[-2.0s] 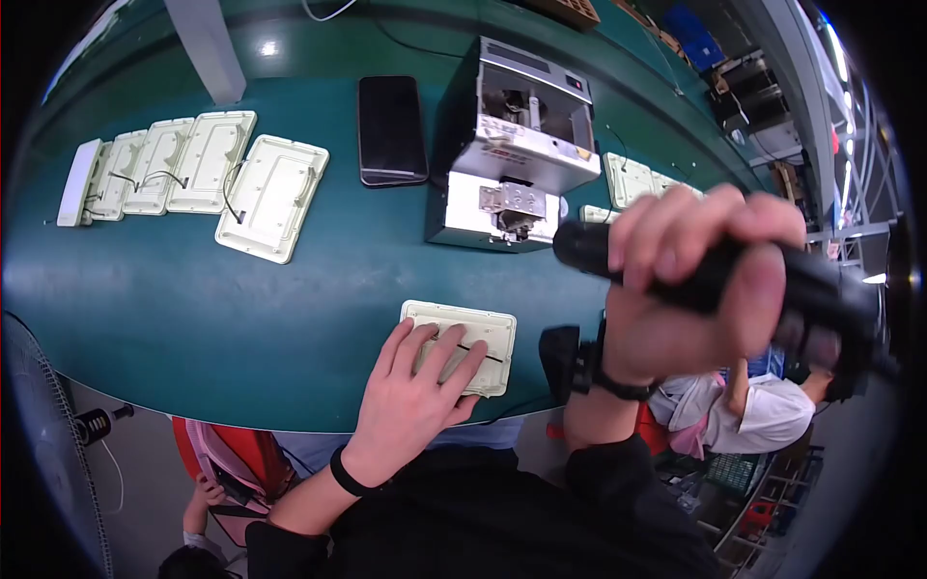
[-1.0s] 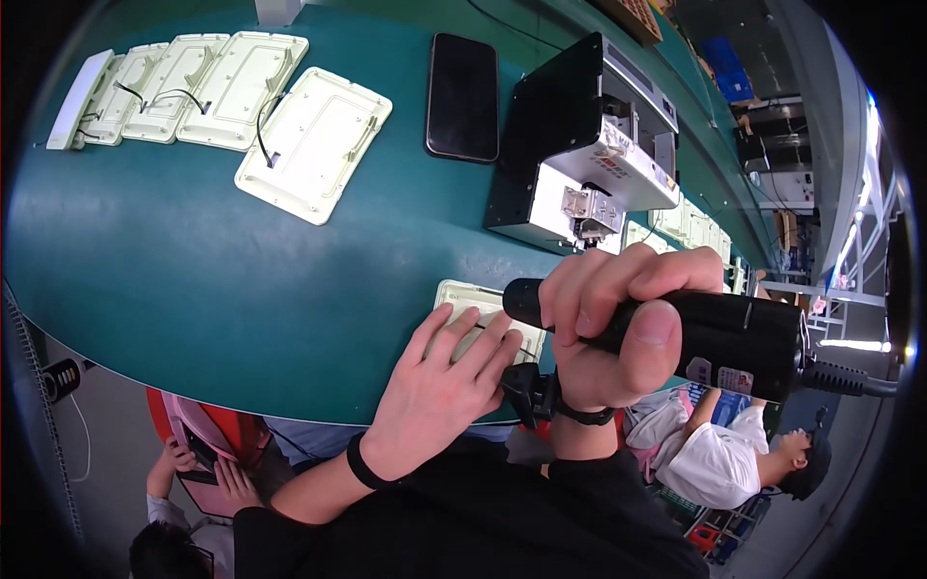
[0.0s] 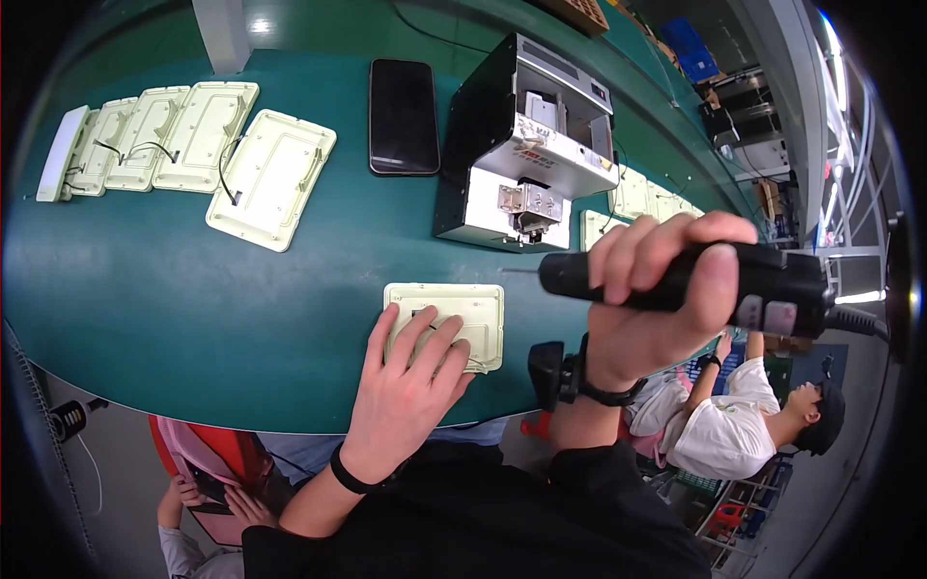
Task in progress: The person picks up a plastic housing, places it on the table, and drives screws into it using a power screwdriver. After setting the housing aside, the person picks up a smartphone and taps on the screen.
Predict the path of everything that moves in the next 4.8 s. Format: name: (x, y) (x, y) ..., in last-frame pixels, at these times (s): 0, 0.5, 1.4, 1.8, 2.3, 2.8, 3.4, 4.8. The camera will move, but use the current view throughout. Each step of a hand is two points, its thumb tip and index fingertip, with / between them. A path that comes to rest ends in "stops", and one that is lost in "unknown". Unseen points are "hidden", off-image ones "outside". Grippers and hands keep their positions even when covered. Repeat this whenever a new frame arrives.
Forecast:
black power screwdriver: (688, 282) (643, 289) (700, 259) (661, 312) (646, 308) (688, 235) (706, 276) (491, 334)
cream plastic housing with wire: (443, 327) (442, 328) (425, 302) (420, 301) (421, 301) (431, 302) (430, 300) (424, 293)
left hand: (459, 377)/(458, 351) (454, 376)/(460, 358) (445, 372)/(470, 338) (440, 371)/(471, 334) (439, 373)/(470, 334) (450, 373)/(473, 329) (458, 379)/(474, 334) (455, 394)/(470, 354)
right hand: (716, 251)/(703, 227) (619, 259)/(613, 241) (730, 225)/(706, 205) (650, 288)/(640, 263) (628, 287)/(619, 270) (723, 186)/(698, 169) (798, 266)/(754, 234) (433, 316)/(446, 263)

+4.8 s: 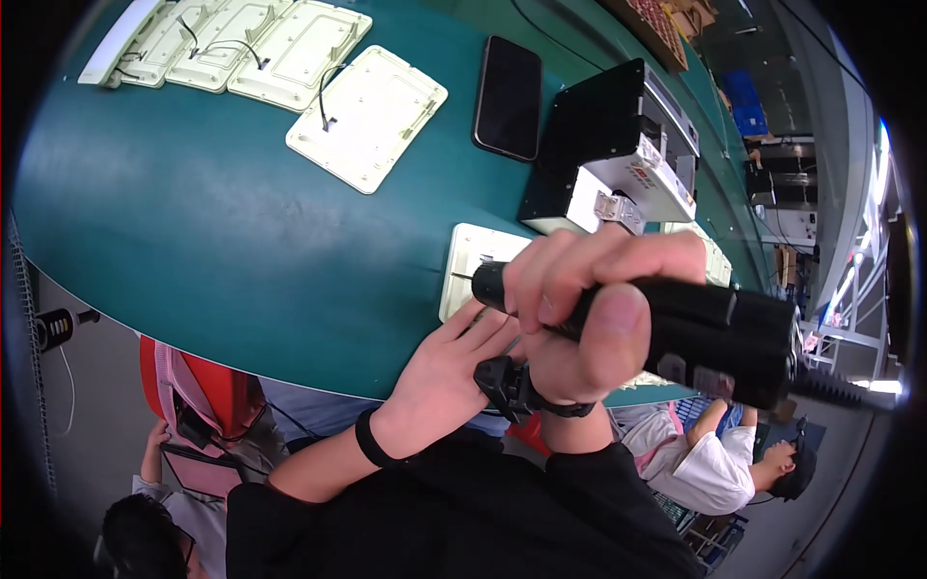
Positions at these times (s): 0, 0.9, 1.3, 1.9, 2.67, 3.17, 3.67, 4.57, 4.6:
black power screwdriver: (652, 318) (735, 394) (686, 393) (734, 360) (687, 415) (637, 412) (600, 358) (651, 329) (650, 326)
cream plastic housing with wire: (490, 272) (496, 273) (493, 276) (505, 280) (503, 283) (489, 281) (510, 278) (447, 303) (442, 309)
left hand: (497, 378)/(523, 341) (447, 310)/(481, 250) (446, 312)/(475, 249) (453, 325)/(476, 256) (457, 327)/(475, 239) (444, 331)/(465, 251) (489, 313)/(476, 284) (440, 362)/(446, 322) (434, 366)/(437, 331)
right hand: (619, 293)/(607, 248) (747, 415)/(753, 363) (672, 397)/(665, 350) (759, 376)/(745, 329) (738, 443)/(725, 382) (627, 453)/(636, 375) (661, 387)/(639, 349) (767, 316)/(740, 312) (763, 315)/(737, 312)

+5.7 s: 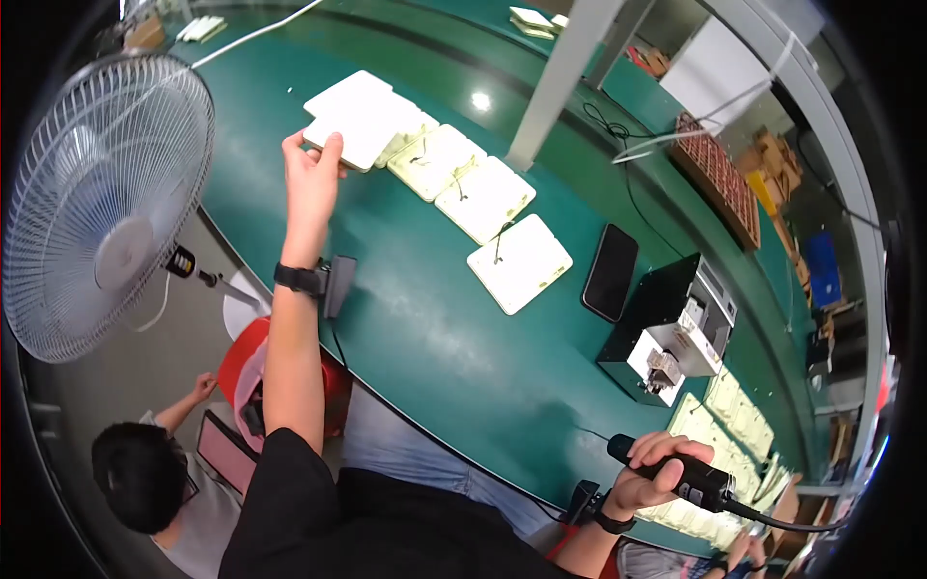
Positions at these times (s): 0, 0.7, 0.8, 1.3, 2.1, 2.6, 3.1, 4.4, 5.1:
black power screwdriver: (674, 470) (672, 479) (672, 477) (676, 476) (682, 449) (705, 560) (757, 510) (698, 424) (753, 411)
cream plastic housing with wire: (349, 133) (393, 113) (395, 115) (404, 117) stops
cream plastic housing with wire: (662, 510) (662, 510) (662, 510) (662, 510) (662, 510) (662, 510) (605, 465) (583, 444) (583, 435)
left hand: (336, 132)/(326, 127) (367, 111)/(357, 113) (367, 118)/(349, 113) (404, 124)/(396, 129) (548, 381)/(535, 372) (583, 500)/(603, 484) (550, 500)/(589, 486) (550, 484)/(574, 461) (544, 475)/(570, 455)
right hand: (676, 463)/(681, 448) (676, 472)/(679, 451) (673, 473)/(679, 451) (673, 458)/(683, 445) (692, 429)/(686, 424) outside/(714, 559) (776, 533)/(783, 506) (697, 409)/(700, 399) (778, 378)/(776, 372)

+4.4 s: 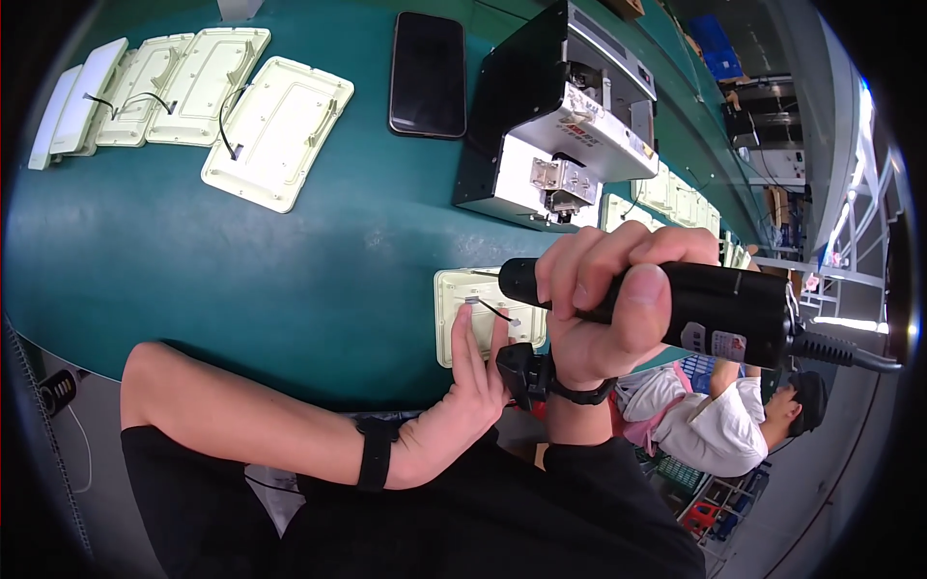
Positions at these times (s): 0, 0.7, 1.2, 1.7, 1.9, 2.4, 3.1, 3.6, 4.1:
black power screwdriver: (659, 301) (749, 255) (697, 288) (666, 224) (622, 201) (691, 225) (796, 195) (765, 90) (721, 41)
cream plastic housing with wire: (488, 316) (481, 308) (482, 304) (458, 287) (436, 277) (477, 283) (466, 327) (481, 319) (488, 310)
left hand: (474, 380)/(489, 337) (461, 372)/(478, 336) (462, 372)/(477, 338) (443, 374)/(451, 331) (420, 373)/(429, 318) (409, 374)/(437, 320) (408, 382)/(467, 326) (420, 382)/(480, 324) (422, 385)/(476, 326)
right hand: (650, 279)/(646, 243) (788, 199)/(773, 180) (684, 240)/(690, 230) (611, 200)/(641, 183) (596, 199)/(639, 169) (665, 239)/(684, 235) (780, 196)/(769, 212) (732, 98)/(717, 103) (671, 59)/(677, 70)

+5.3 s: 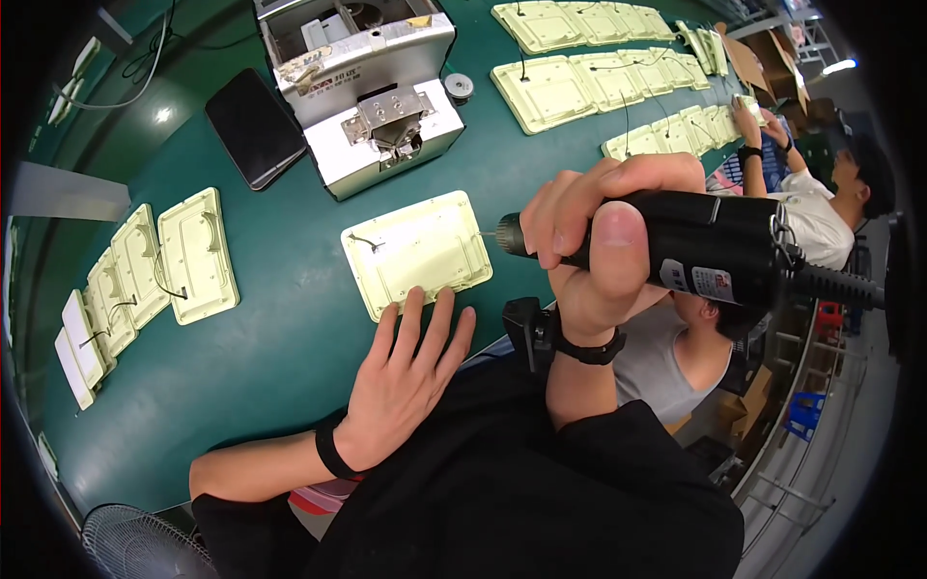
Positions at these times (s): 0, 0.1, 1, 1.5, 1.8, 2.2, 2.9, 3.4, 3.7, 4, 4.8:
black power screwdriver: (659, 243) (645, 233) (643, 164) outside (588, 186) (402, 197) (203, 256) outside outside outside outside
cream plastic housing with wire: (417, 253) (417, 256) (409, 255) (407, 252) (409, 258) (407, 250) (403, 235) (427, 226) (386, 257) (383, 259) (366, 261)
left hand: (441, 361)/(461, 310) (440, 361)/(461, 313) (429, 359)/(447, 320) (441, 358)/(451, 320) (444, 362)/(447, 324) (435, 365)/(441, 336) (411, 356)/(405, 336) (416, 357)/(429, 315) stops
right hand: (615, 209)/(618, 168) (596, 198)/(609, 168) (521, 164)/(563, 138) outside (354, 188)/(422, 114) (287, 247)/(308, 213) (224, 332)/(237, 283) (298, 45)/(396, 36) outside (255, 12)/outside (328, 7)/outside

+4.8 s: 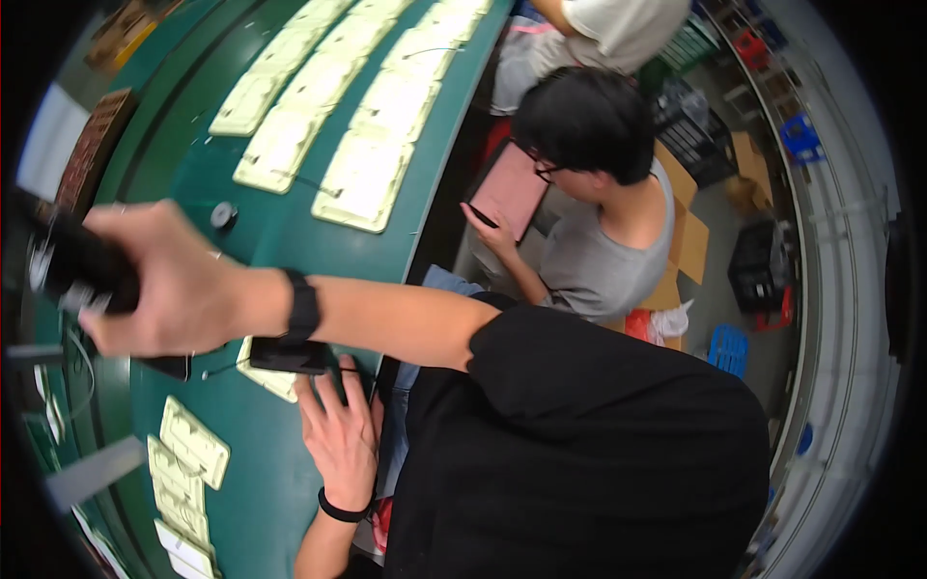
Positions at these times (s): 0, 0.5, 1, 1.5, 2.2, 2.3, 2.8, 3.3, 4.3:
black power screwdriver: (84, 268) (274, 325) (275, 343) (270, 354) (114, 256) (131, 282) (220, 414) (290, 368) (187, 225)
cream plastic housing with wire: (272, 362) (306, 327) (308, 327) (306, 325) (307, 323) (304, 326) (304, 327) (296, 328) (314, 373)
left hand: (367, 395)/(340, 361) (372, 392)/(366, 357) (373, 393)/(368, 356) (371, 396)/(367, 354) (375, 399)/(363, 369) (368, 396)/(362, 393) (373, 395)/(371, 420) (372, 396)/(366, 398) (369, 420)/(327, 374)
right hand: (97, 322)/(106, 276) (263, 354)/(268, 276) (260, 371)/(271, 311) (262, 390)/(266, 331) (86, 267)/(89, 246) (95, 278)/(101, 255) (218, 445)/(220, 376) (266, 430)/(249, 389) (164, 281)/(176, 269)

